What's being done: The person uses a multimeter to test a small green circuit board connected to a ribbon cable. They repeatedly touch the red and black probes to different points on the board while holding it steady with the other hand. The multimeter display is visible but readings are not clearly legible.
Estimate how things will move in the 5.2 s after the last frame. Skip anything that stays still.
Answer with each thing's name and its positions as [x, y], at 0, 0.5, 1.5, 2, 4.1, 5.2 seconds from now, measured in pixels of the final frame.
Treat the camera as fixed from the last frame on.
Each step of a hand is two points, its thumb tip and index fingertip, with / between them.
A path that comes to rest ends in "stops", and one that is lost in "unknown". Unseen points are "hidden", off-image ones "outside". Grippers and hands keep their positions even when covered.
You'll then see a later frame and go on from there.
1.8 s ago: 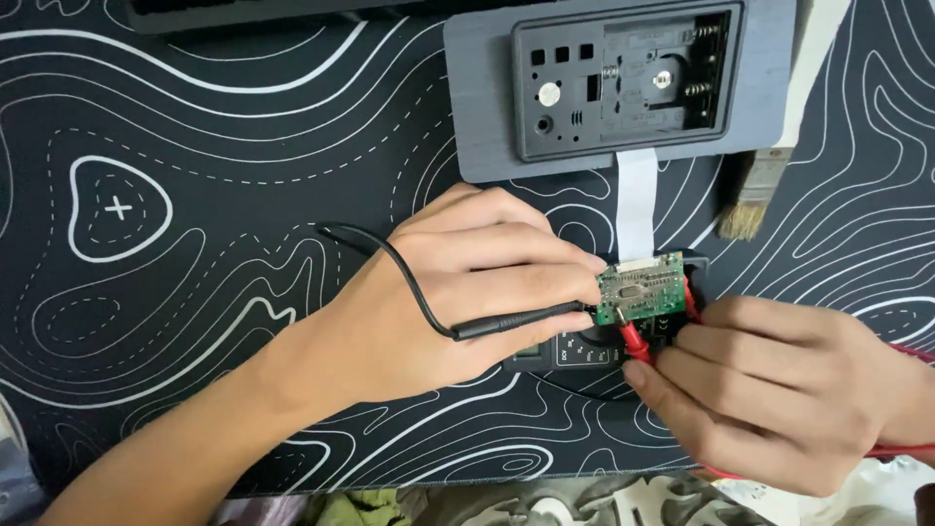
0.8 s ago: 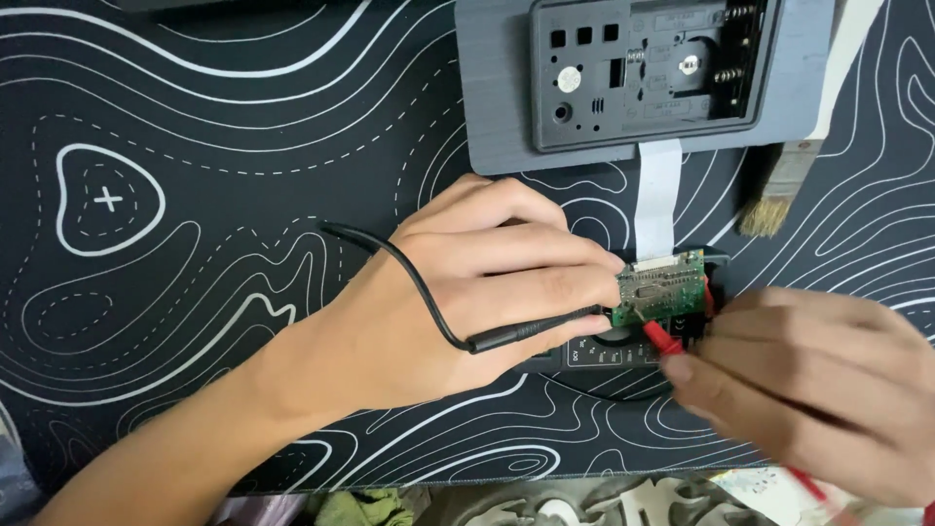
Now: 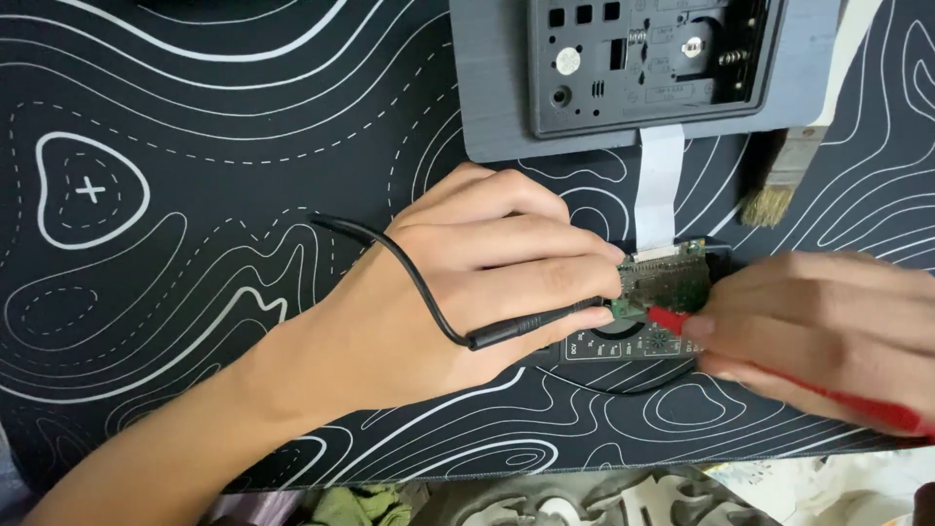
red multimeter probe: [789, 377] [792, 289] [788, 311] [774, 298] outside [669, 331]
small green circuit board: [662, 282] [659, 280] [659, 282] [663, 282] [701, 263] [685, 260]
left hand: [606, 307]/[613, 287] [608, 306]/[609, 296] [603, 304]/[607, 291] [607, 304]/[610, 292] [553, 260]/[564, 237] [632, 293]/[629, 268]
right hand: [708, 383]/[684, 335] [718, 305]/[687, 290] [745, 338]/[677, 293] [747, 314]/[685, 288] [874, 409]/[790, 363] [669, 372]/[675, 366]

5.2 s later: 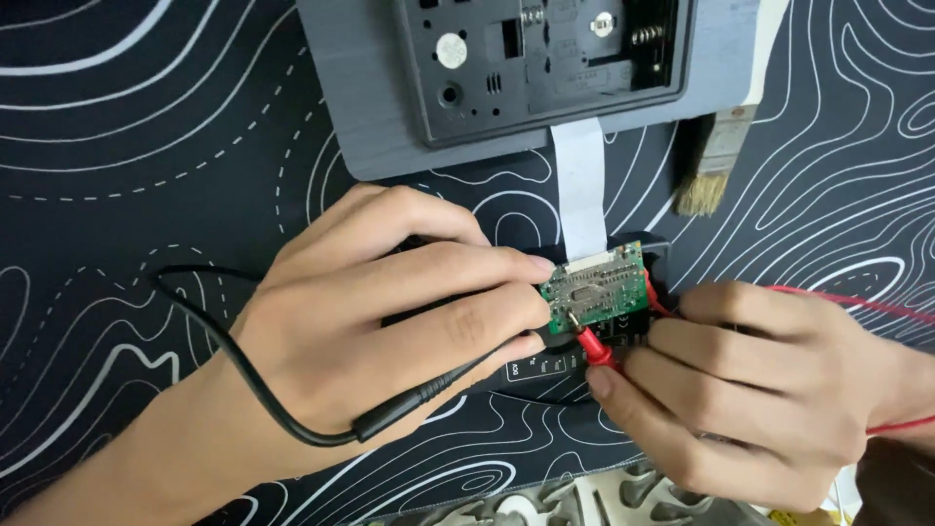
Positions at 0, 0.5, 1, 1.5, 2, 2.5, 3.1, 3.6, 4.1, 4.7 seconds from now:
red multimeter probe: [598, 351] [592, 357] [589, 359] [591, 359] [608, 359] [714, 368] [722, 341] [715, 306] [738, 319] [719, 330]
black multimeter probe: [438, 384] [441, 389] [438, 389] [436, 390] [437, 389] [434, 390] [434, 391] [440, 394] [438, 397] [437, 406]
small green circuit board: [595, 289] [593, 296] [591, 300] [591, 302] [584, 311] [585, 306] [577, 308] stops
left hand: [544, 329]/[535, 305] [541, 336]/[539, 304] [539, 346]/[536, 311] [538, 340]/[530, 317] [533, 338]/[525, 322] [532, 344]/[522, 322] [528, 343]/[519, 321] [531, 344]/[523, 322] stops
right hand: [600, 396]/[605, 390] [579, 396]/[597, 391] [598, 405]/[583, 383] [595, 387]/[636, 405] [638, 377]/[621, 384] [631, 397]/[598, 334] [631, 358]/[591, 321] [620, 345]/[593, 314] [652, 350]/[619, 307] [634, 355]/[601, 309]

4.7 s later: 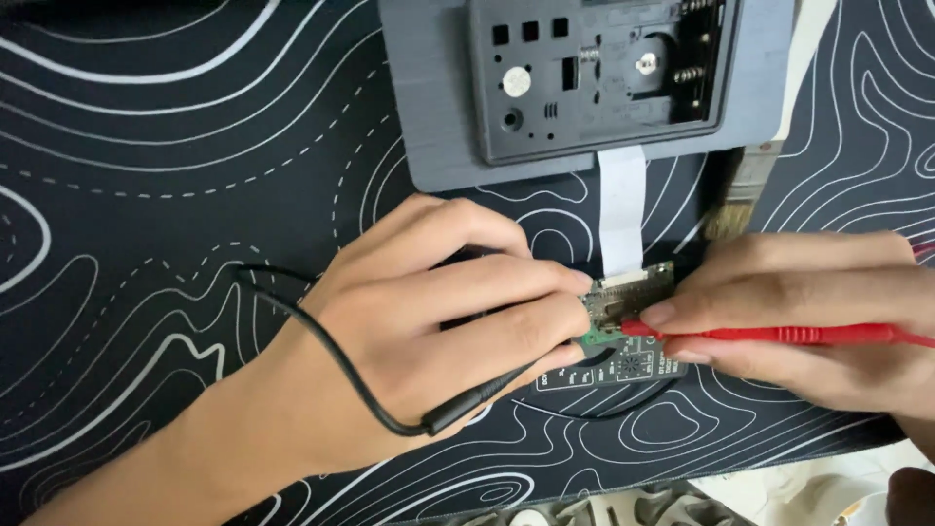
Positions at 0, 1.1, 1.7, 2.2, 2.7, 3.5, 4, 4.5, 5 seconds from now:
red multimeter probe: [760, 333] [771, 366] [651, 346] [634, 336] [723, 382] [736, 383] [755, 363] [798, 338] [804, 295]
black multimeter probe: [489, 390] [493, 379] [490, 377] [491, 378] [490, 373] stops
small green circuit board: [625, 305] [634, 306] stops
left hand: [584, 330]/[573, 312] [583, 336]/[579, 320] [585, 332]/[578, 316] [582, 336]/[576, 320] [581, 337]/[579, 323] [585, 347]/[583, 327] [578, 344]/[578, 325] stops
right hand: [673, 357]/[642, 310] [690, 363]/[667, 328] [683, 384]/[656, 358] [659, 356]/[652, 338] [667, 376]/[651, 329] [682, 348]/[652, 323] [693, 340]/[656, 304] [732, 333]/[690, 288] [724, 308]/[729, 247]

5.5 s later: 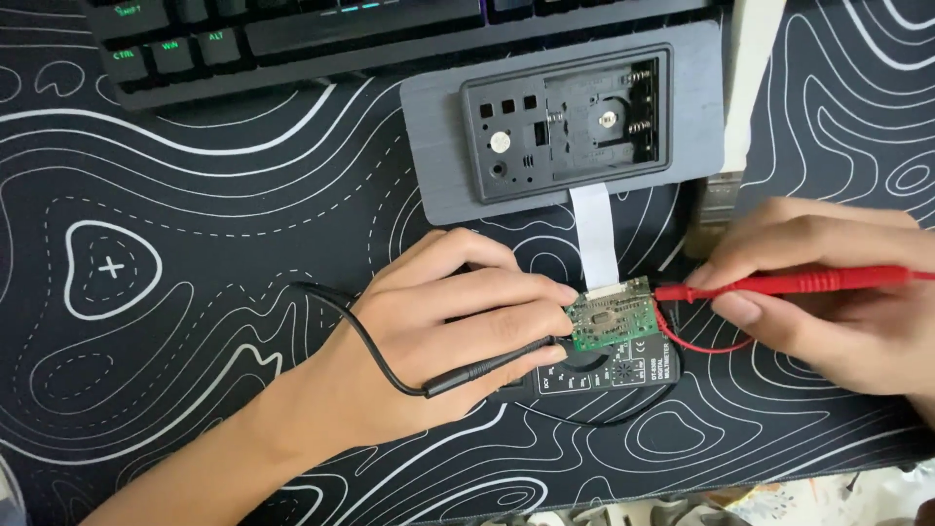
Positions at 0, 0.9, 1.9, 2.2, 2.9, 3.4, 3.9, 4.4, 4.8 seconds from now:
red multimeter probe: [782, 283] [785, 304] [780, 308] [778, 306] [783, 304] [774, 304] stops
black multimeter probe: [486, 364] [492, 364] [490, 361] [489, 360] [496, 339] [504, 349] [510, 351] [507, 346] [504, 354]
small green circuit board: [611, 314] [620, 318] [623, 315] [623, 318] [628, 323] [631, 332] stops
left hand: [561, 350]/[562, 327] [568, 352]/[573, 322] [569, 348]/[571, 321] [568, 350]/[572, 320] [566, 360]/[583, 329] [576, 362]/[590, 337] stops
right hand: [723, 293]/[704, 277] [713, 313]/[696, 294] [701, 322]/[696, 294] [696, 319]/[693, 276] [702, 319]/[688, 290] [700, 322]/[683, 286] [696, 324]/[678, 289] [697, 320]/[680, 300] [706, 312]/[682, 288]

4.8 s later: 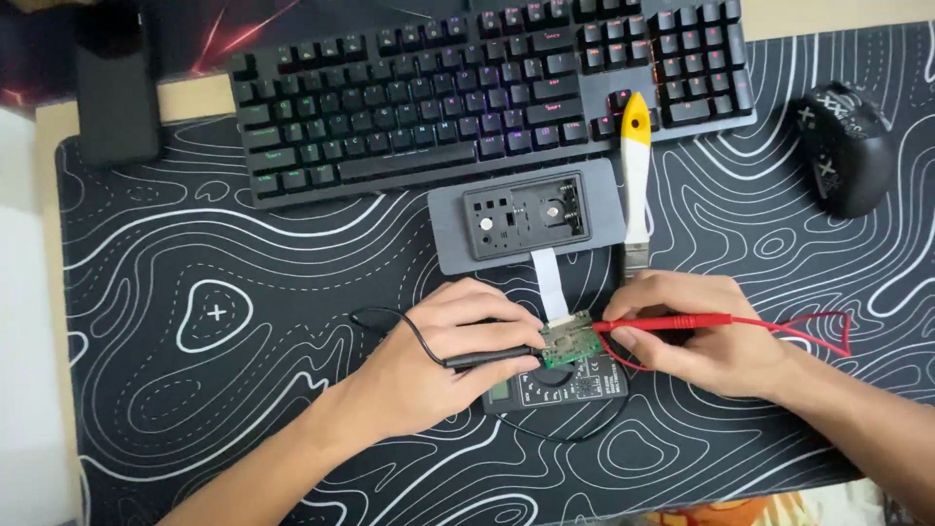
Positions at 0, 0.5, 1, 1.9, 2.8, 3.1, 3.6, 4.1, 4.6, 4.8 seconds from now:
black multimeter probe: [486, 357] [484, 356] [504, 379] [489, 360] [494, 374] [500, 375] [500, 375] [495, 384] stops
left hand: [535, 364]/[543, 345] [532, 367]/[541, 345] [549, 392]/[546, 364] [544, 371]/[548, 347] [545, 371]/[547, 349] [549, 366]/[550, 344] [548, 361]/[550, 347] [549, 365]/[549, 350] [539, 368]/[562, 340] [538, 363]/[553, 351]

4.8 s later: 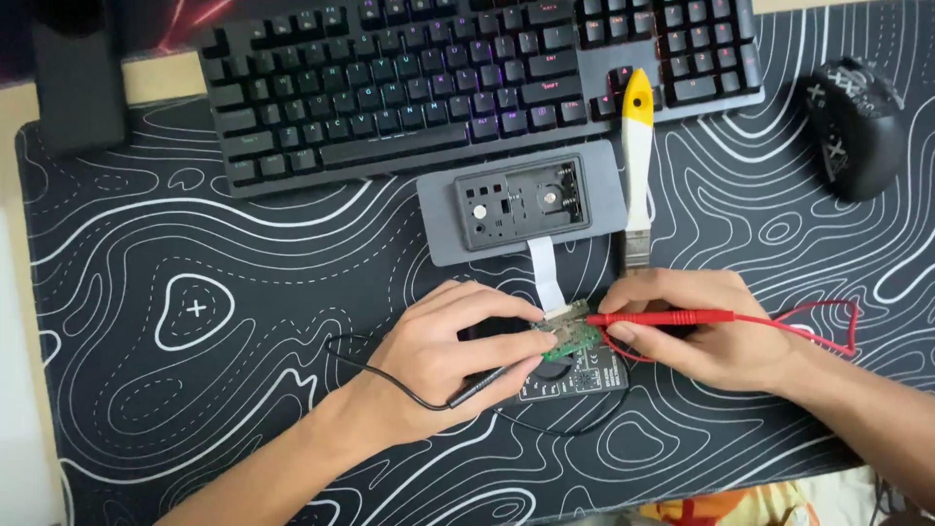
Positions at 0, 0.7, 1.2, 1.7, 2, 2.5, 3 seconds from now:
black multimeter probe: [484, 381] [487, 361] [488, 366] [489, 364] [487, 365] [483, 371] [483, 360]
left hand: [535, 358]/[551, 345] [536, 355]/[546, 339] [541, 349]/[546, 335] [539, 361]/[554, 336] [540, 365]/[556, 338] [546, 380]/[562, 348] [537, 354]/[548, 336]

